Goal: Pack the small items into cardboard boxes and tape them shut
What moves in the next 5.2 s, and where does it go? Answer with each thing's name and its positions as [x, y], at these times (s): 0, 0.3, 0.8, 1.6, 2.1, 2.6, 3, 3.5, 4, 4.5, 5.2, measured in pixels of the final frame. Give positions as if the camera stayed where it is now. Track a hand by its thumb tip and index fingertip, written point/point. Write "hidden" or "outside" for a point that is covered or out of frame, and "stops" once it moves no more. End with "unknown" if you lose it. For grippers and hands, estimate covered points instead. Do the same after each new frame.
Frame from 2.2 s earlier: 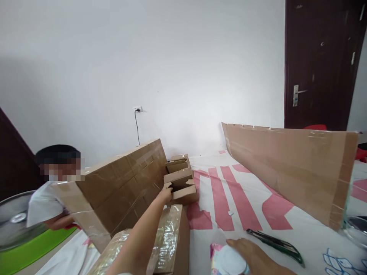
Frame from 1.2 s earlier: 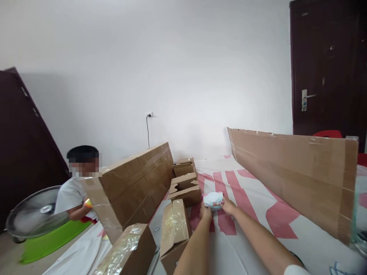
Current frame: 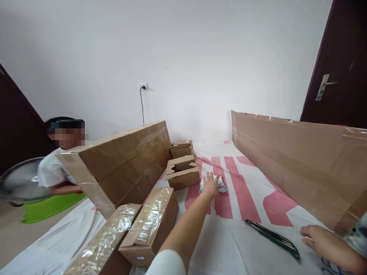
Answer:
pack of wet wipes: [214, 186] [219, 186] [185, 185] [175, 172] stops
small open cardboard box: [182, 173] [182, 173] [183, 166] [178, 158] stops
taped cardboard box with notched flaps: [150, 225] [150, 225] [150, 225] [150, 225] [153, 231] [180, 235] [204, 257] [204, 259] [203, 261] [205, 256] [202, 258]
green utility knife: [275, 238] [275, 238] [275, 238] [275, 238] [275, 238] [275, 238] [258, 227] [212, 225] [212, 230] [250, 222] [224, 236]
left hand: [220, 191]/[217, 177] [217, 186]/[215, 179] [191, 183]/[188, 177] [193, 177]/[189, 174] [181, 203]/[172, 183] [176, 249]/[198, 214] outside/[212, 270] outside/[209, 274] stops

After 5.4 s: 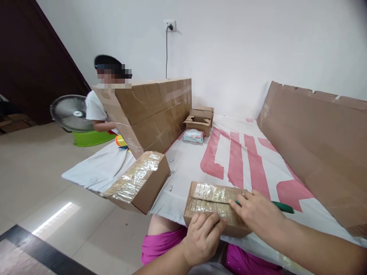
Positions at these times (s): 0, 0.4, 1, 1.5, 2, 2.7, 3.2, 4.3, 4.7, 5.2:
taped cardboard box with notched flaps: [218, 208] [222, 206] [220, 213] [221, 214] [225, 211] [225, 202] [208, 172] [221, 168] [222, 147] [224, 145]
green utility knife: [267, 205] [274, 199] [286, 232] stops
small green and white carton: hidden hidden [218, 209] [213, 207] [228, 197] [251, 183] [244, 209] [227, 210] [221, 164] [223, 163]
left hand: [218, 229]/[226, 222] [209, 216]/[209, 195] [201, 241]/[206, 235] [183, 244]/[186, 188] [199, 234]/[188, 182] [200, 230]/[188, 184] [194, 185]/[188, 164] [214, 216]/[221, 199] [215, 160]/[214, 157] [216, 162]/[213, 155]
right hand: [237, 207]/[229, 202] [275, 202]/[260, 189] [255, 201]/[248, 197] [220, 214]/[216, 205] unknown

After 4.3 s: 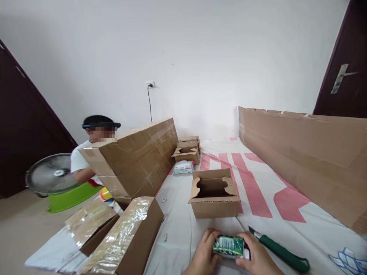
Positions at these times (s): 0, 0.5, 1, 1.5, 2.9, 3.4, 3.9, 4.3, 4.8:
taped cardboard box with notched flaps: [214, 196] [212, 172] [213, 170] [193, 172] [177, 163] stops
wide taped cardboard box: [127, 237] [127, 237] [127, 237] [127, 237] [127, 237] [127, 237] [135, 236] [218, 226] [225, 222]
small green and white carton: [231, 246] [214, 190] [217, 189] [200, 190] [185, 177] stops
left hand: [219, 260]/[222, 234] [208, 188]/[207, 185] [210, 189]/[206, 183] [193, 196]/[185, 187] [180, 174]/[177, 174] [196, 203]/[189, 195] [133, 257]/[115, 248] outside/[192, 233] [125, 221]/[109, 218]
right hand: [242, 259]/[234, 237] [220, 192]/[220, 185] [222, 193]/[223, 184] [204, 193]/[203, 185] [193, 192]/[193, 185] [192, 194]/[191, 190] [197, 219]/[199, 204] [231, 211]/[235, 198] [242, 219]/[247, 211]

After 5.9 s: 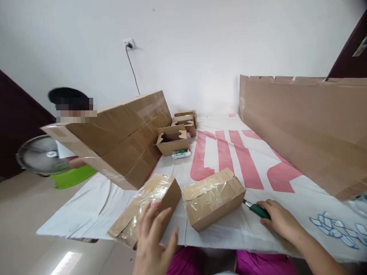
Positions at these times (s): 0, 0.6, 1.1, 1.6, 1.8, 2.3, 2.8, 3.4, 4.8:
wide taped cardboard box: [213, 198] [236, 202] [231, 202] [232, 202] [234, 202] [236, 202] [236, 202] [231, 202] [236, 196]
green utility knife: [258, 209] [265, 180] [229, 191] [245, 192] [257, 192] [282, 180] hidden hidden [279, 224]
left hand: [174, 225]/[173, 206] [214, 218]/[216, 206] [214, 220]/[215, 207] [212, 219]/[216, 207] [212, 218]/[215, 206] [210, 217]/[215, 206] [210, 217]/[214, 207] [212, 216]/[220, 211] [217, 212]/[225, 208]
right hand: [265, 217]/[256, 204] [270, 185]/[261, 170] [230, 195]/[212, 191] [244, 193]/[226, 192] [262, 193]/[237, 191] [287, 183]/[272, 172] [270, 196]/[265, 193] [251, 199]/[249, 206] [299, 172]/[301, 181]

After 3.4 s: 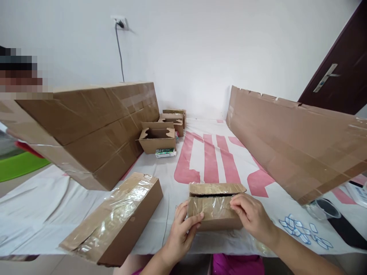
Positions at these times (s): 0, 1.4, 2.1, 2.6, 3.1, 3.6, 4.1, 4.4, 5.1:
wide taped cardboard box: [217, 206] [221, 200] [223, 203] [224, 211] stops
left hand: [195, 221]/[204, 216] [201, 217]/[209, 212] [197, 228]/[203, 219] [206, 217]/[206, 213] [206, 221]/[204, 197] [206, 220]/[204, 197] stops
right hand: [236, 203]/[233, 210] [275, 180]/[276, 187] [276, 261]/[257, 233] [219, 186]/[215, 178] [214, 198]/[209, 188] [212, 188]/[210, 190] [213, 187]/[211, 189] [213, 188]/[210, 187] [222, 188]/[220, 189]

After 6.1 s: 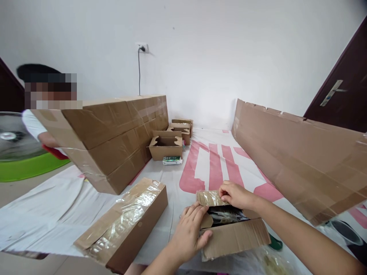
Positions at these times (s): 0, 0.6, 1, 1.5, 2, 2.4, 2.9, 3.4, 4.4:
right hand: [224, 198]/[220, 197] [245, 193]/[240, 195] [275, 263]/[270, 265] [265, 209]/[260, 208] [234, 196]/[232, 202] [224, 193]/[222, 197] [225, 189]/[223, 192] [232, 193]/[227, 196] [225, 193]/[229, 194]

